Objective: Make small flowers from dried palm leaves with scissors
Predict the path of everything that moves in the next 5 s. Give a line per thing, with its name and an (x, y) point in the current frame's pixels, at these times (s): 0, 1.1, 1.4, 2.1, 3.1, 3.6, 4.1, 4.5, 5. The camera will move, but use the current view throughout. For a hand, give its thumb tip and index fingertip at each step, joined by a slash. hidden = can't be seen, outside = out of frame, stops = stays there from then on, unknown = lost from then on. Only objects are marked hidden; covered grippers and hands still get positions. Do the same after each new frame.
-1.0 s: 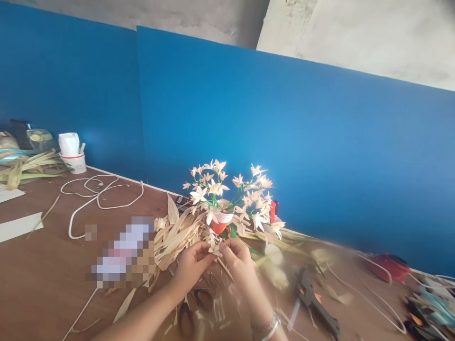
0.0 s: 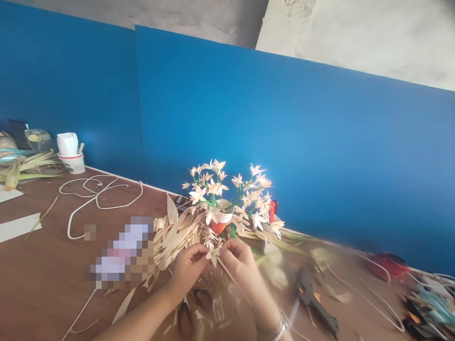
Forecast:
small cream palm-leaf flower: (214, 253) (215, 260) (214, 259) (214, 261) (220, 248) (220, 246) (216, 240) stops
black hot glue gun: (311, 299) (311, 299) (311, 299) (311, 299) (311, 299) (311, 299) (312, 294) (316, 286) (226, 271)
left hand: (211, 257)/(211, 259) (220, 264)/(215, 270) (219, 263)/(214, 270) (220, 270)/(213, 274) (219, 255)/(213, 259) (218, 254)/(213, 257) stops
right hand: (221, 251)/(223, 261) (220, 248)/(223, 257) (220, 248)/(223, 257) (219, 249)/(222, 258) (225, 242)/(229, 254) (228, 243)/(232, 254) (319, 301)/(316, 299) (317, 298)/(313, 282) (228, 277)/(230, 284)

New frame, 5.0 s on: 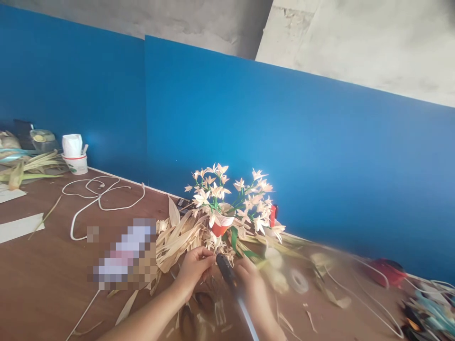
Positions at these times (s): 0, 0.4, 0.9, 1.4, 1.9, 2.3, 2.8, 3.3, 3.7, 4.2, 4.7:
small cream palm-leaf flower: (215, 242) (216, 242) (217, 241) (216, 241) (216, 242) (216, 243) (218, 245) (238, 279) (231, 264) (214, 241) (216, 243)
black hot glue gun: (228, 274) (228, 273) (228, 272) (227, 272) (228, 273) (228, 273) (233, 262) (237, 259) (238, 261) (228, 273) (228, 274)
left hand: (219, 254)/(213, 260) (219, 255)/(212, 260) (218, 256)/(213, 260) (218, 256)/(213, 260) (219, 256)/(213, 261) (219, 256)/(213, 260) (221, 261)/(216, 264) (229, 285)/(228, 288) (233, 283)/(226, 282) (216, 255)/(213, 259) (216, 257)/(214, 262)
right hand: (229, 280)/(231, 287) (229, 281)/(230, 284) (230, 277)/(229, 286) (233, 277)/(232, 289) (233, 278)/(233, 288) (232, 277)/(234, 287) (240, 276)/(236, 269) (243, 281)/(241, 263) (240, 278)/(236, 260) (229, 281)/(227, 283) (228, 284)/(226, 283)

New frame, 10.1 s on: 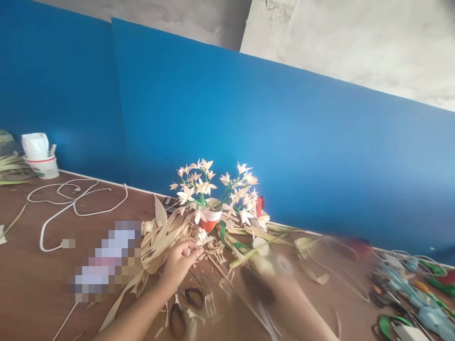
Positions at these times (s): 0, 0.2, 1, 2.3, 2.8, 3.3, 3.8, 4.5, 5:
small cream palm-leaf flower: (203, 239) (197, 232) (194, 232) (200, 234) stops
black hot glue gun: hidden (290, 272) (293, 282) stops
left hand: (202, 249)/(199, 254) (196, 240)/(193, 245) (194, 241)/(192, 246) (200, 244)/(198, 249) (204, 247)/(201, 252) (206, 252)/(202, 257) stops

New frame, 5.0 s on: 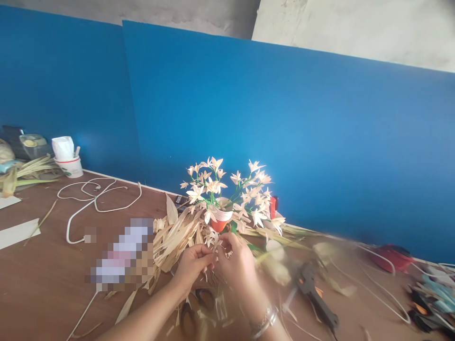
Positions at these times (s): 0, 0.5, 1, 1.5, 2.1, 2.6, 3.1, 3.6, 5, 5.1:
small cream palm-leaf flower: (211, 238) (216, 241) (217, 246) (213, 249) (214, 250) (213, 250) (210, 251) (211, 251) (215, 253) (215, 253)
left hand: (219, 253)/(214, 260) (216, 250)/(211, 255) (214, 256)/(215, 245) (212, 253)/(213, 255) (208, 253)/(212, 258) (206, 256)/(212, 252) (210, 253)/(213, 253) (209, 253)/(211, 258) (218, 260)/(216, 260) (216, 260)/(215, 261)
right hand: (224, 248)/(219, 242) (229, 235)/(227, 246) (224, 242)/(226, 253) (219, 249)/(217, 255) (217, 251)/(220, 261) (217, 249)/(218, 261) (215, 250)/(218, 263) (214, 250)/(217, 262) (219, 262)/(223, 267) (220, 263)/(223, 269)

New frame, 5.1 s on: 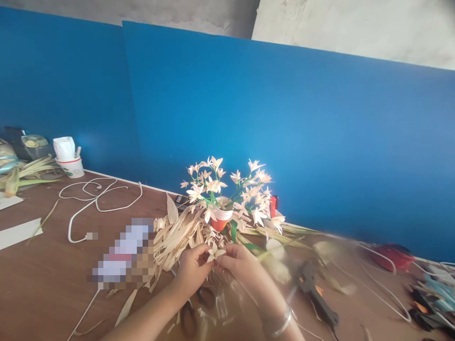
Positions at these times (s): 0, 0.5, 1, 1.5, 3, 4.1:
small cream palm-leaf flower: (215, 252) (214, 250) (214, 256) (222, 271) (209, 243) (214, 248)
left hand: (216, 259)/(216, 260) (216, 257)/(213, 262) (219, 263)/(218, 263) (222, 272)/(220, 277) (208, 250)/(209, 253) (219, 257)/(216, 252)
right hand: (220, 262)/(224, 268) (218, 256)/(220, 264) (223, 252)/(225, 258) (222, 255)/(224, 259) (222, 248)/(216, 246) (220, 262)/(214, 266)

